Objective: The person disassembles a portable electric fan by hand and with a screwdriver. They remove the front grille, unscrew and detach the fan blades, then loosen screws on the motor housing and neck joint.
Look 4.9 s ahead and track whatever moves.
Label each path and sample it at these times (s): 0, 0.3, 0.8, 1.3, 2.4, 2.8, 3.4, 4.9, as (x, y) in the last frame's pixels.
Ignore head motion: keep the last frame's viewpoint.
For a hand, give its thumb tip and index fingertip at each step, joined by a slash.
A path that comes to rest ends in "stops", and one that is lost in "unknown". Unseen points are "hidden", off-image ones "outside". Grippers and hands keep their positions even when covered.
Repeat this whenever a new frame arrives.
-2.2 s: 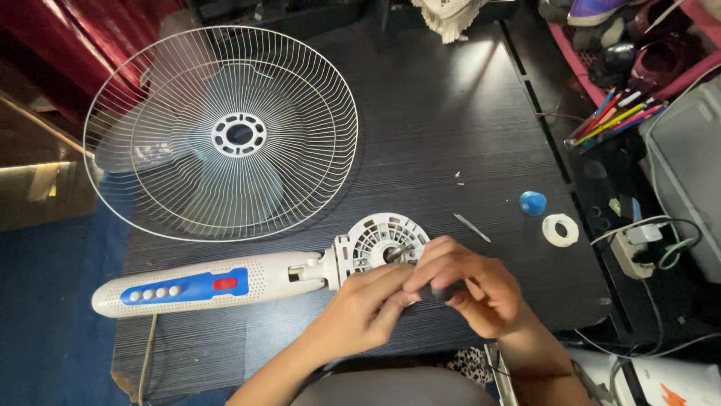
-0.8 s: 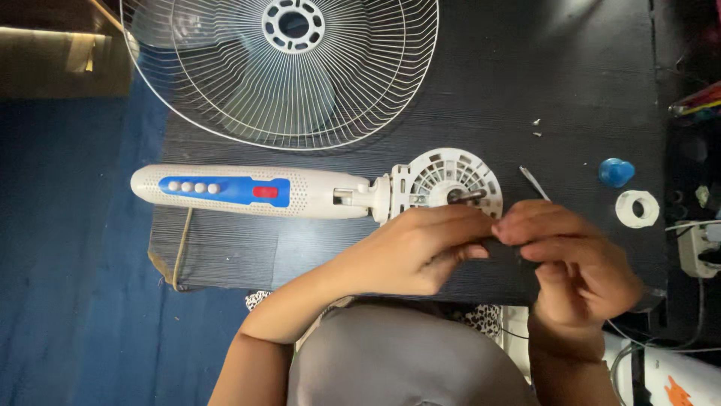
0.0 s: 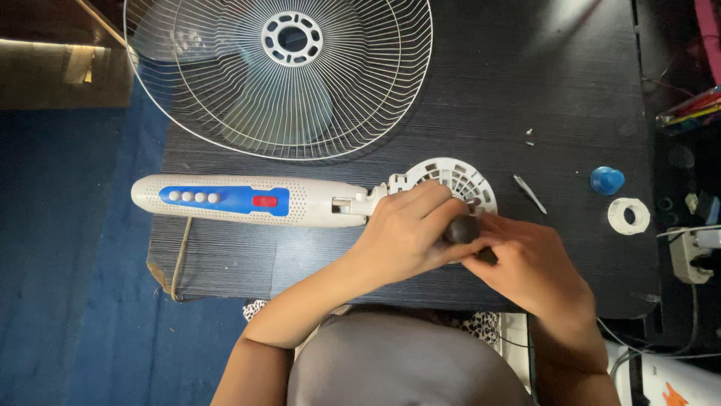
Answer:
black-handled screwdriver: (461, 230) (439, 233) (387, 216) (387, 216) (379, 203) (386, 191) (415, 193) (452, 194)
left hand: (481, 243)/(459, 215) (471, 234)/(431, 221) (443, 201)/(400, 217) (437, 204)/(400, 217) (421, 195)/(395, 188) (423, 190)/(399, 187) (447, 200)/(418, 189) (458, 208)/(433, 193)
right hand: (461, 251)/(476, 244) (451, 252)/(457, 229) (446, 238)/(462, 242) (437, 240)/(451, 238) (529, 138)/(532, 136) (560, 136)/(566, 135) (546, 154)/(551, 150) (481, 240)/(511, 181)

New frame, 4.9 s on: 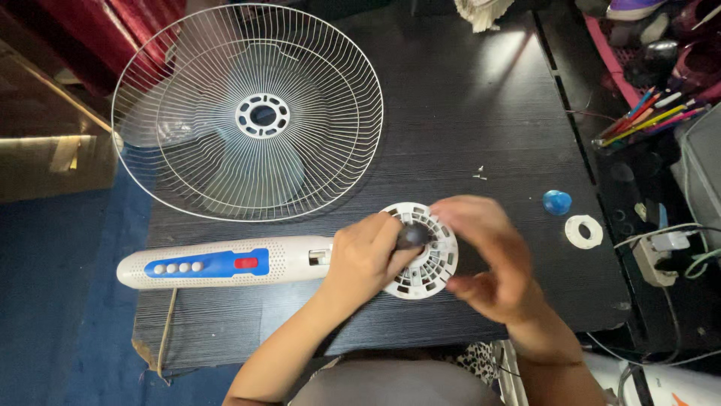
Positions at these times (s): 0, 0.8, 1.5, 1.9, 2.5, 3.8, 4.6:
black-handled screwdriver: (412, 236) (404, 240) (407, 236) (401, 235) (404, 249) stops
left hand: (421, 247)/(396, 238) (413, 254)/(397, 231) (409, 253)/(406, 223) (414, 257)/(407, 227) (419, 271)/(407, 237) (417, 268)/(398, 238) (363, 245)/(368, 274)
right hand: (435, 272)/(446, 220) (416, 261)/(414, 233) (424, 231)/(413, 229) (406, 257)/(403, 232) (417, 259)/(412, 235) (404, 273)/(400, 250) (418, 267)/(424, 241)

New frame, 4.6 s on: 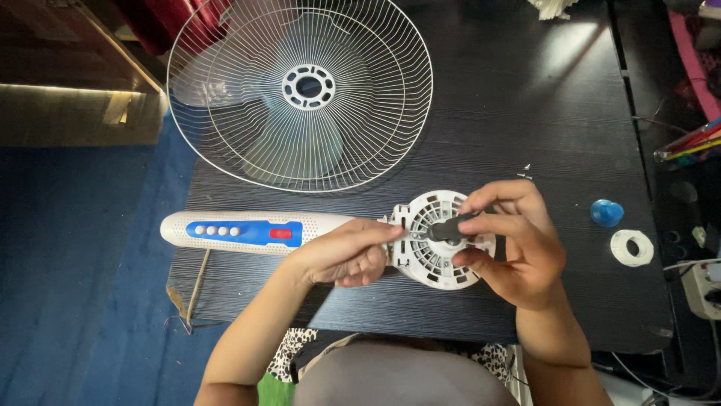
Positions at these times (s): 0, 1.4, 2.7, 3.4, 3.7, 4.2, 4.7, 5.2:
black-handled screwdriver: (446, 230) hidden (621, 139) (566, 171) (566, 181) (566, 207) (566, 207) (577, 210)
white fan body with motor and blue button panel: (323, 231) (326, 227) (323, 225) (321, 225) (321, 225) (321, 225) (324, 217) (359, 212)
small silver screw: hidden hidden (561, 167) (530, 176) stops
left hand: (399, 223)/(399, 253) (387, 208)/(365, 251) (387, 214)/(378, 247) (373, 222)/(392, 237) (318, 220)/(319, 200) (314, 255)/(291, 209) (284, 241)/(275, 190) (343, 257)/(323, 201)
right hand: (460, 250)/(469, 224) (425, 239)/(433, 228) (551, 178)/(558, 167) (529, 178)/(532, 173) (550, 206)/(552, 162) (552, 189)/(561, 165) (418, 261)/(432, 233) (525, 187)/(551, 161)

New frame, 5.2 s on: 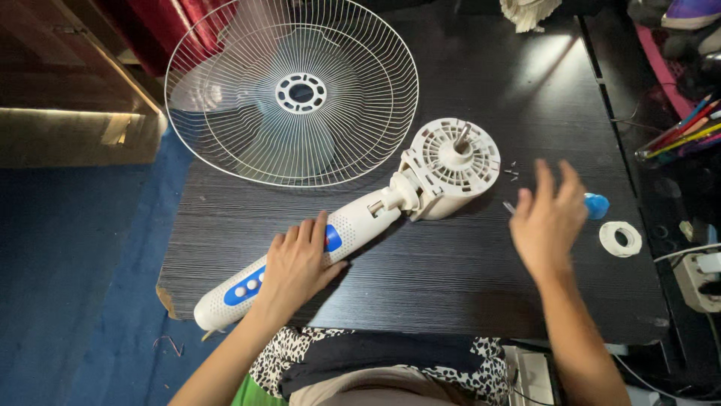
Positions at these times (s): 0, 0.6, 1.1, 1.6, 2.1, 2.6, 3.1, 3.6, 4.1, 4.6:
black-handled screwdriver: (565, 209) (577, 214) (447, 252) (446, 257) (421, 264) (428, 258) (422, 255) (431, 256) stops
left hand: (344, 267)/(323, 211) (393, 239)/(376, 197) (387, 243)/(376, 202) (385, 244)/(377, 202) (384, 243)/(377, 202) (388, 245)/(381, 205) stops
right hand: (520, 195)/(543, 169) (559, 214)/(588, 204) (456, 277)/(476, 268) (453, 283)/(474, 278) (421, 287)/(414, 270) (415, 282)/(421, 262) (423, 277)/(414, 259) (415, 277)/(423, 256) (412, 273)/(423, 255) (416, 268)/(428, 252)

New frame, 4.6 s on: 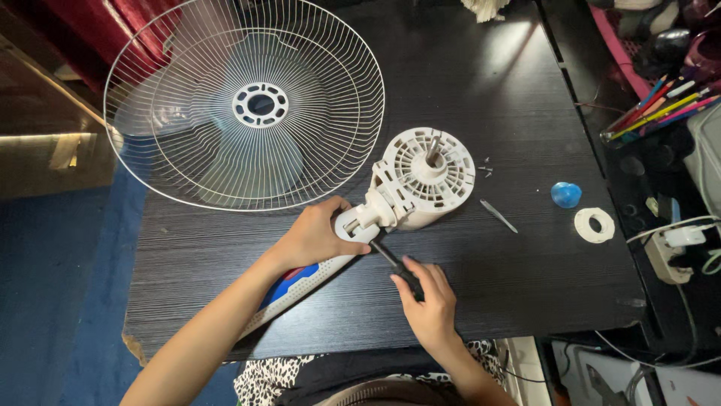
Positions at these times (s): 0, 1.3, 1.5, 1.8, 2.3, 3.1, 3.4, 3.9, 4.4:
left hand: (366, 252)/(354, 216) (357, 244)/(338, 200) (373, 278)/(357, 281) (398, 281)/(399, 281) (397, 279)/(399, 279) (391, 274)/(398, 262) (402, 280)/(401, 260) (382, 278)/(378, 270) (352, 233)/(342, 218)
right hand: (396, 276)/(406, 259) (395, 283)/(402, 270) (389, 283)/(398, 272) (396, 280)/(408, 270) (399, 304)/(405, 273) (424, 310)/(416, 288) (414, 314)/(423, 293) (419, 314)/(425, 288) (405, 320)/(413, 297)

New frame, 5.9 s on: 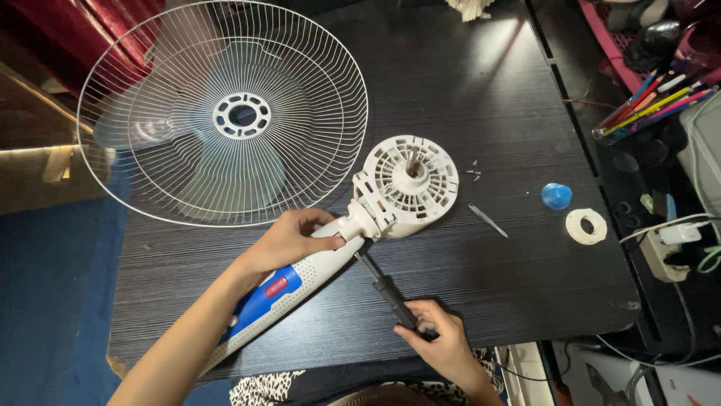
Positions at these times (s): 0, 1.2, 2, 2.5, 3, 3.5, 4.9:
right hand: (398, 330)/(404, 307) (395, 331)/(388, 310) (391, 316)/(392, 300) (398, 304)/(393, 285) (387, 306)/(395, 282) (394, 299)/(390, 280) (394, 300)/(391, 281)

